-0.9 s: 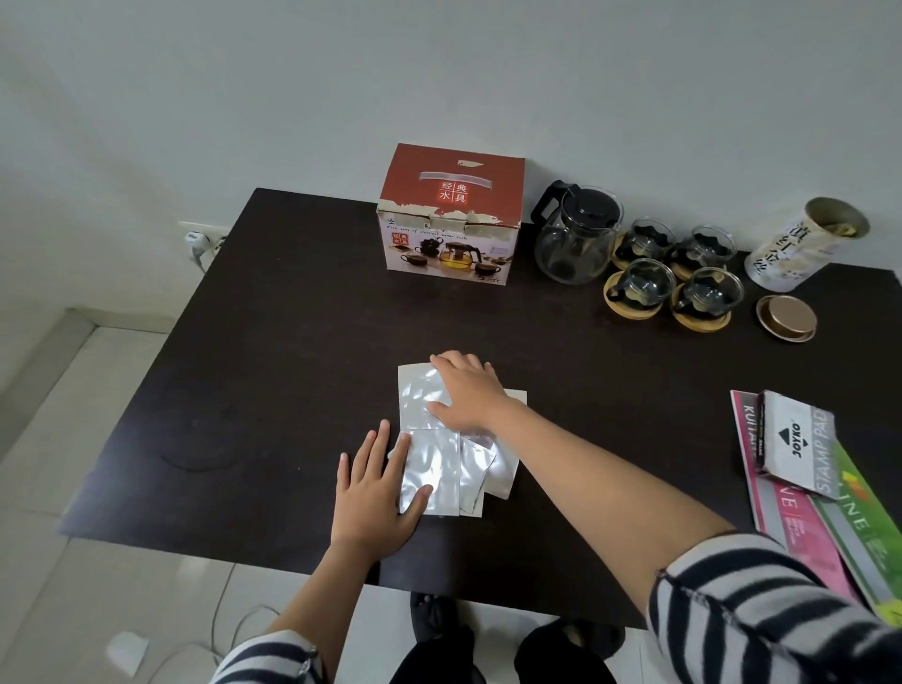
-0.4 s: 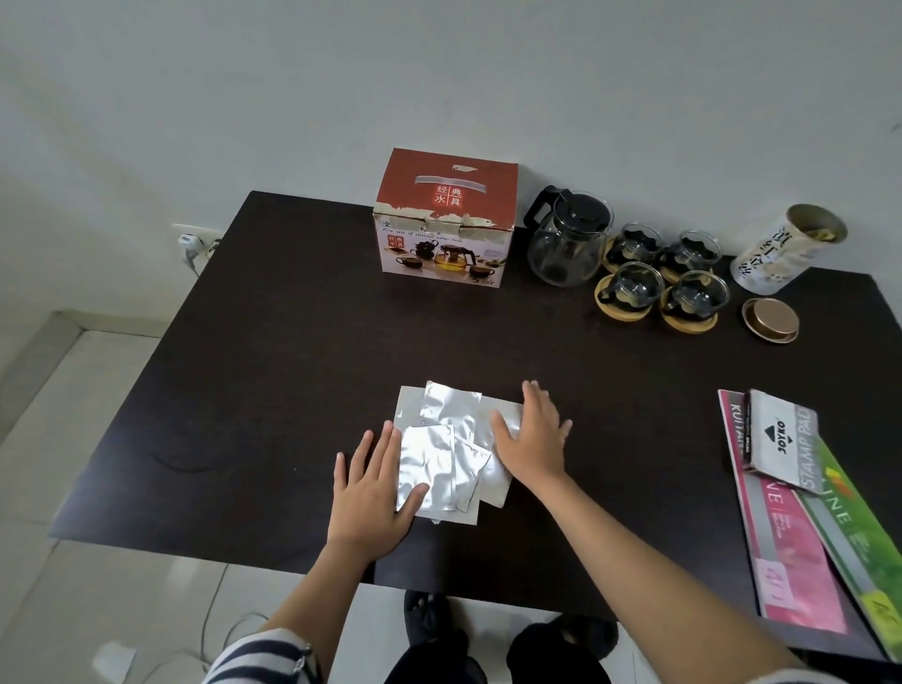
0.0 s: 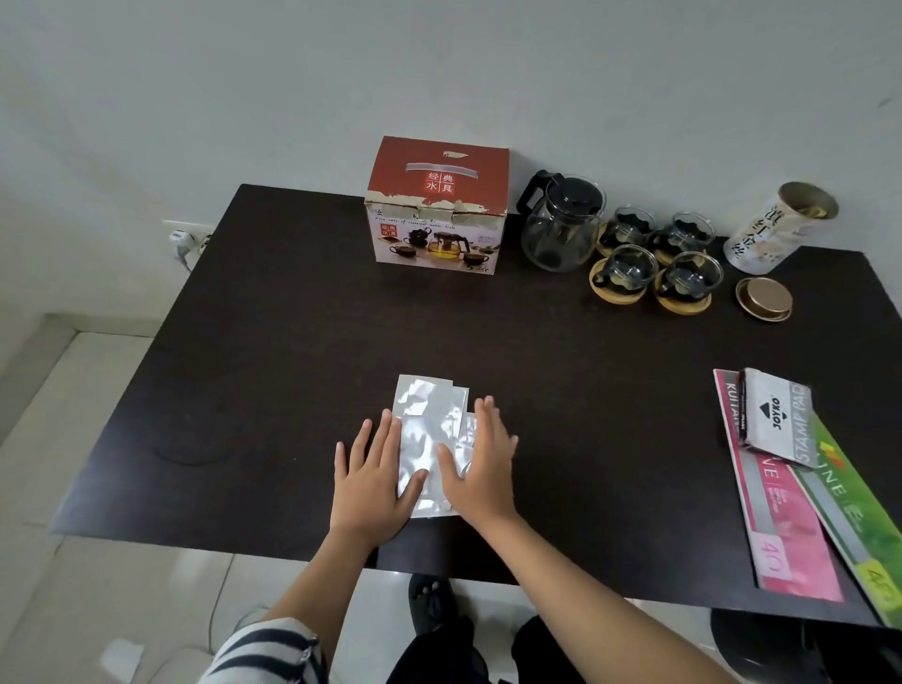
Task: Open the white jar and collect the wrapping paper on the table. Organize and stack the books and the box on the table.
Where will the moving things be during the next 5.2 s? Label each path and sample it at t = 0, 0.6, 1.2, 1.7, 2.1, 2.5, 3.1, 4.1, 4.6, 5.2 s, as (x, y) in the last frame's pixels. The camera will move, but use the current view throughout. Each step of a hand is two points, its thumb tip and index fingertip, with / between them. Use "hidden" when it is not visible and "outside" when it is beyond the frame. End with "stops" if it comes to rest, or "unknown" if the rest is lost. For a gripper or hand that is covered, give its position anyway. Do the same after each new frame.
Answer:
bunch of silver foil wrappers: (430, 444) (423, 438) (429, 436) (678, 426) outside outside hidden hidden hidden hidden
green receipt book: (841, 498) (841, 498) (841, 498) (841, 498) (841, 498) (841, 498) (841, 498) (841, 498) (824, 495) (773, 490)
small white Joyko stamp pad box: (777, 416) (777, 416) (777, 416) (777, 416) (777, 416) (777, 416) (777, 416) (777, 416) (777, 416) (743, 395)
left hand: (422, 469)/(394, 421) (409, 457)/(380, 429) (415, 455)/(388, 426) (653, 438)/(641, 408) outside outside outside (899, 481)/(882, 458) (793, 520)/(740, 473) (765, 509)/(738, 458)
right hand: (441, 442)/(480, 401) (425, 456)/(451, 426) (431, 442)/(435, 432) (677, 434)/(705, 429) outside outside outside outside (832, 494)/(850, 481) (765, 483)/(790, 473)

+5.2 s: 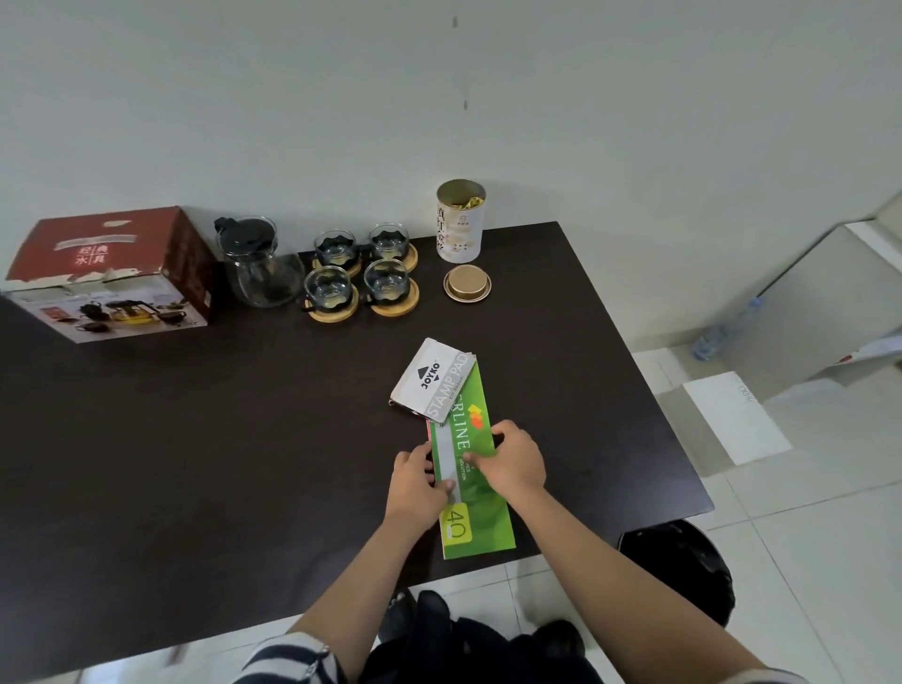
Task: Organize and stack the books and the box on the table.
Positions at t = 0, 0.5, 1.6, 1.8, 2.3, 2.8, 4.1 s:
green receipt book: (467, 458) (465, 459) (462, 458) (461, 459) (460, 461) (462, 454) (561, 300)
small white Joyko stamp pad box: (433, 379) (430, 377) (448, 381) (448, 381) (448, 380) (449, 379) (537, 246)
left hand: (451, 480)/(433, 439) (447, 477)/(437, 442) (433, 414)/(429, 396) (431, 416)/(414, 394) (442, 436)/(413, 424) (431, 406)/(409, 405) (531, 276)/(536, 268)
right hand: (458, 454)/(485, 437) (456, 453)/(484, 433) (465, 397)/(475, 380) (467, 399)/(474, 386) (471, 416)/(483, 410) (473, 397)/(487, 396) (552, 255)/(559, 256)

